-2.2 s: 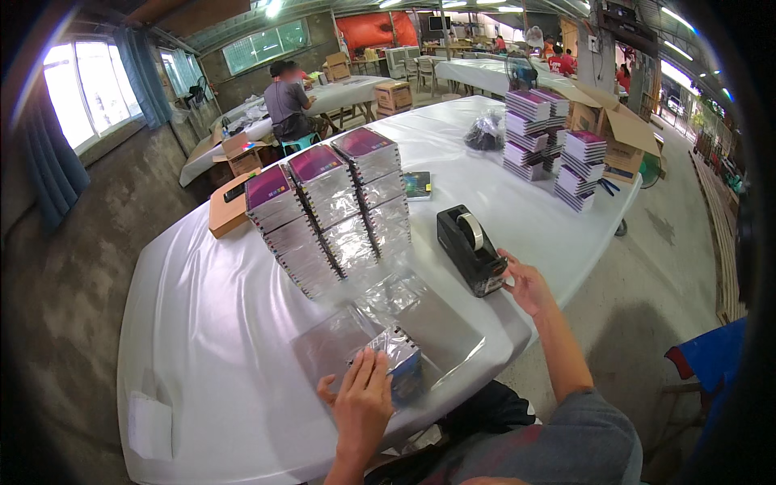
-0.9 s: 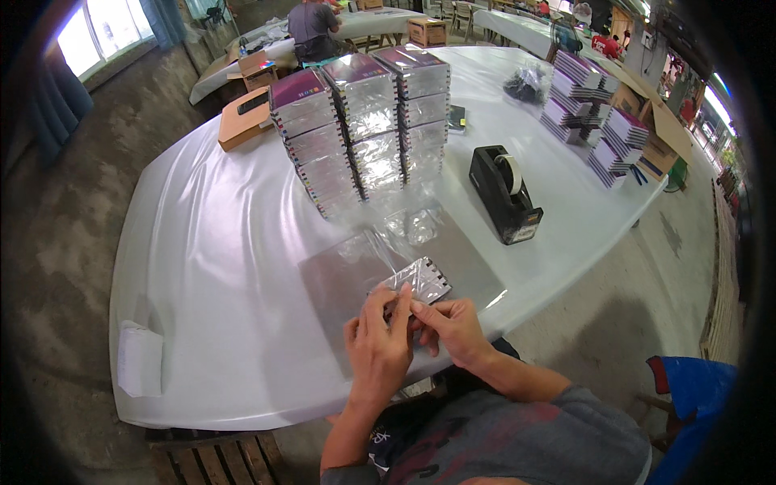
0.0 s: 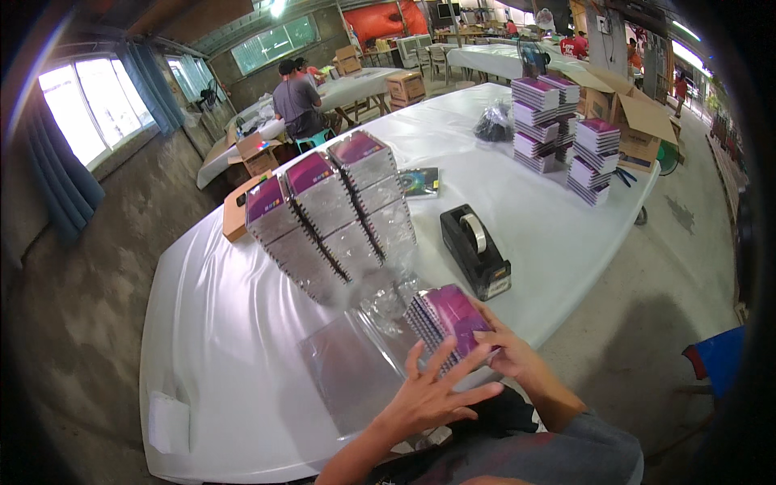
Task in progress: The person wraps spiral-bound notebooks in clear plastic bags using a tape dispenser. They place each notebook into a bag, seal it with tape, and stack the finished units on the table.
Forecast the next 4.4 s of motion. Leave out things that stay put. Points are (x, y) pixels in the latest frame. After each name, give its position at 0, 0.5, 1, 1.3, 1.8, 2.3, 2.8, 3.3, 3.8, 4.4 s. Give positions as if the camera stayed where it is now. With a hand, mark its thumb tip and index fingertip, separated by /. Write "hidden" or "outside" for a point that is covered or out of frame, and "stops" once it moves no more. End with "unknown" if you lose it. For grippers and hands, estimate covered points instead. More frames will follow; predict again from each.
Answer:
plastic-wrapped bundle of spiral notebooks: (449, 324) (453, 157) (423, 211) stops
stack of spiral notebooks with blue back cover: (598, 136) (598, 136) (598, 136) (598, 136) (599, 135) (597, 137) (532, 145) (377, 356) (378, 367) (398, 353)
left hand: (474, 411)/(495, 377) (414, 356)/(382, 320) (415, 371)/(388, 333) (406, 370)/(385, 329) (393, 372)/(377, 331) (386, 378)/(377, 339) (388, 367)/(354, 319) (388, 380)/(332, 336) (400, 390)/(359, 365) (383, 359)/(341, 348)
right hand: (480, 330)/(464, 298) (468, 145)/(463, 156) (436, 215)/(432, 192) (460, 212)/(449, 192) (594, 166)/(582, 123) (591, 143)/(584, 131) (540, 178)/(531, 144) (392, 376)/(367, 322) (394, 397)/(378, 350) (404, 347)/(400, 334)

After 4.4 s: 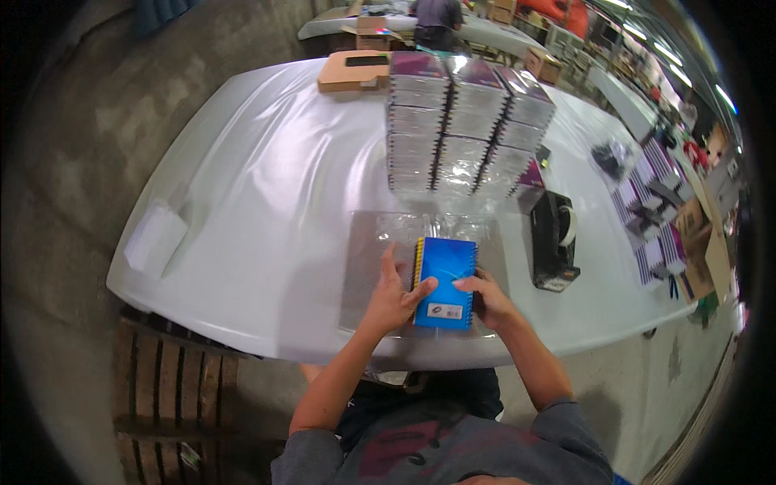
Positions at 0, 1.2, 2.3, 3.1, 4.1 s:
stack of spiral notebooks with blue back cover: (445, 283) (425, 261) (429, 258) (422, 257) (428, 259)
left hand: (429, 280)/(388, 247) (379, 280)/(380, 245) (431, 278)/(410, 222) (417, 283)/(416, 249) (417, 280)/(419, 246)
right hand: (457, 280)/(450, 266) (435, 256)/(427, 259) (428, 258)/(431, 246) (427, 256)/(447, 238) (485, 267)/(488, 259)

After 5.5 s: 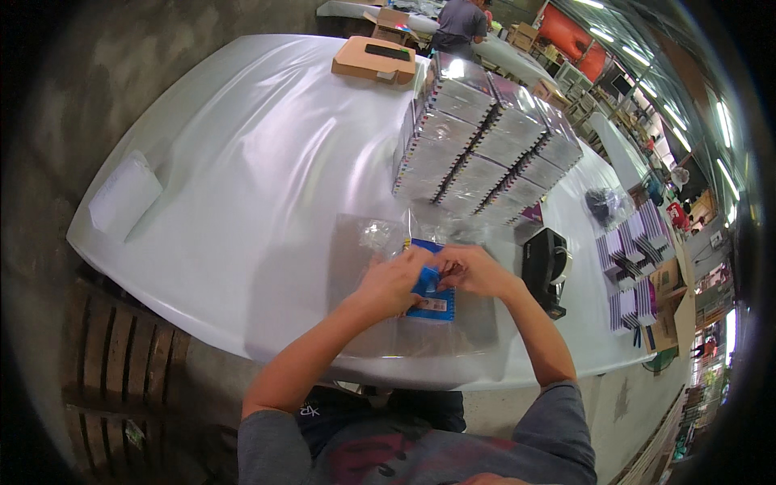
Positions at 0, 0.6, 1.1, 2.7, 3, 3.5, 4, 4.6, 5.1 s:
stack of spiral notebooks with blue back cover: (429, 284) (429, 283) (429, 284) (428, 291) (424, 283) (435, 285) (435, 293) (437, 295) (433, 303)
clear plastic wrapping sheet: (429, 281) (429, 288) (428, 290) (427, 297) (422, 290) (435, 285) (434, 298) (436, 300) (432, 307)
left hand: (420, 303)/(428, 265) (436, 314)/(433, 267) (419, 292)/(424, 262) (420, 300)/(418, 255) (416, 298)/(408, 244) (449, 325)/(385, 247) (422, 321)/(416, 277) (410, 324)/(439, 298) (399, 327)/(443, 304)
right hand: (445, 288)/(429, 266) (434, 290)/(430, 281) (431, 298)/(423, 229) (412, 274)/(433, 211) (440, 281)/(466, 232) (433, 318)/(468, 256) (432, 334)/(470, 276) (451, 333)/(476, 283) (445, 336)/(450, 294)

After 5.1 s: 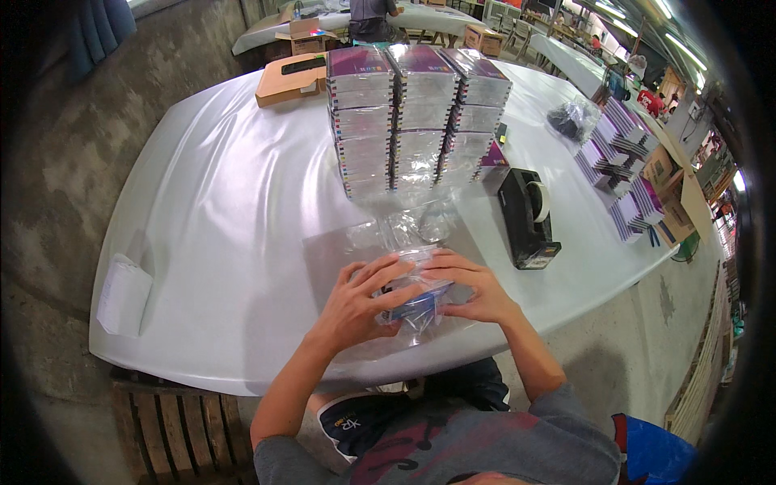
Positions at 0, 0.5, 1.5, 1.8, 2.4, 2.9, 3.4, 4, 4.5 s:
left hand: (393, 322)/(422, 287) (402, 247)/(413, 241) (400, 327)/(414, 275) (389, 322)/(411, 275) (380, 326)/(413, 275) (367, 330)/(420, 286) (403, 301)/(417, 281) (417, 298)/(401, 270) (404, 257)/(385, 232)
right hand: (440, 314)/(426, 274) (442, 304)/(416, 279) (560, 237)/(559, 236) (549, 231)/(541, 239) (553, 264)/(555, 259) (395, 271)/(378, 204) (456, 289)/(434, 251) (423, 278)/(417, 269) (414, 262)/(408, 232)

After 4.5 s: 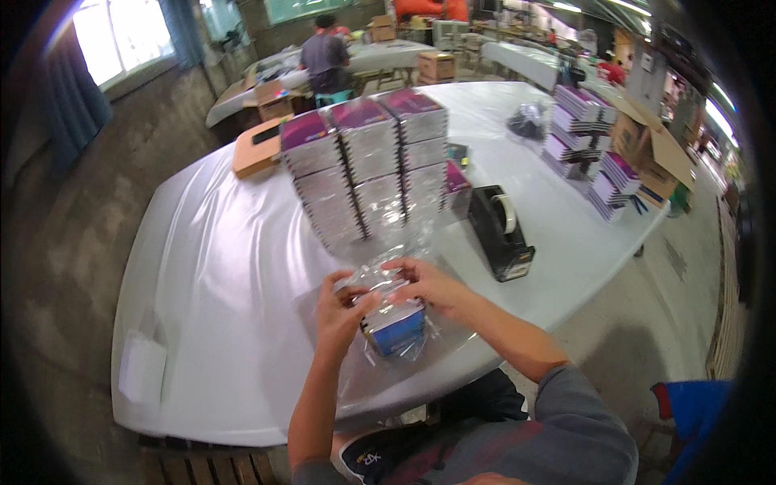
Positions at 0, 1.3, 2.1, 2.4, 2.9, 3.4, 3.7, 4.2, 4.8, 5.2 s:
stack of spiral notebooks with blue back cover: (393, 319) (397, 317) (396, 315) (394, 316) (393, 312) (397, 310) (401, 313) (404, 307) (375, 341) (376, 341)
clear plastic wrapping sheet: (393, 316) (397, 317) (396, 315) (394, 316) (393, 312) (397, 310) (401, 313) (411, 307) (375, 341) (376, 341)
left hand: (381, 298)/(362, 279) (395, 329)/(396, 309) (391, 333)/(393, 311) (392, 332)/(385, 304) (387, 331)/(374, 298) (388, 339)/(393, 308) (403, 346)/(398, 305) (397, 333)/(341, 267) (386, 361)/(351, 324) (368, 389)/(329, 355)
right hand: (392, 300)/(383, 274) (520, 230)/(526, 233) (544, 283)/(542, 280) (479, 295)/(470, 296) (394, 310)/(391, 327) (395, 321)/(396, 340) (398, 332)/(413, 341) (395, 368)/(382, 337) (402, 347)/(388, 324) (436, 355)/(428, 311)

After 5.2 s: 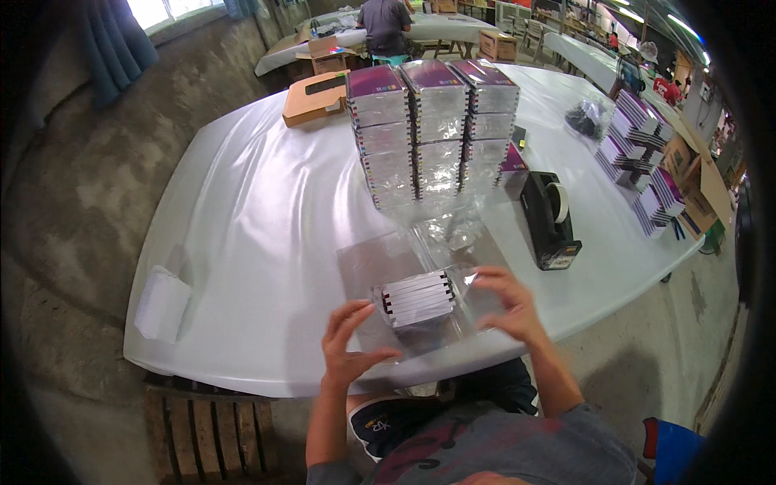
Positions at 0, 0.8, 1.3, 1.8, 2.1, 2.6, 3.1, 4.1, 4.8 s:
clear plastic wrapping sheet: (418, 304) (421, 307) (422, 302) (419, 302) (420, 300) (418, 304) (423, 304) (423, 311) (409, 290)
left hand: (400, 353)/(370, 311) (402, 341)/(427, 301) (399, 341)/(426, 300) (388, 345)/(425, 304) (388, 342)/(425, 302) (385, 348)/(422, 305) (389, 348)/(428, 305) (392, 350)/(426, 302) (398, 286)/(397, 278)
right hand: (474, 329)/(476, 283) (460, 325)/(438, 298) (426, 231)/(421, 228) (577, 233)/(578, 238) (568, 232)/(563, 236) (568, 259)/(570, 258) (550, 266)/(548, 246) (434, 320)/(415, 316) (404, 315)/(432, 238)

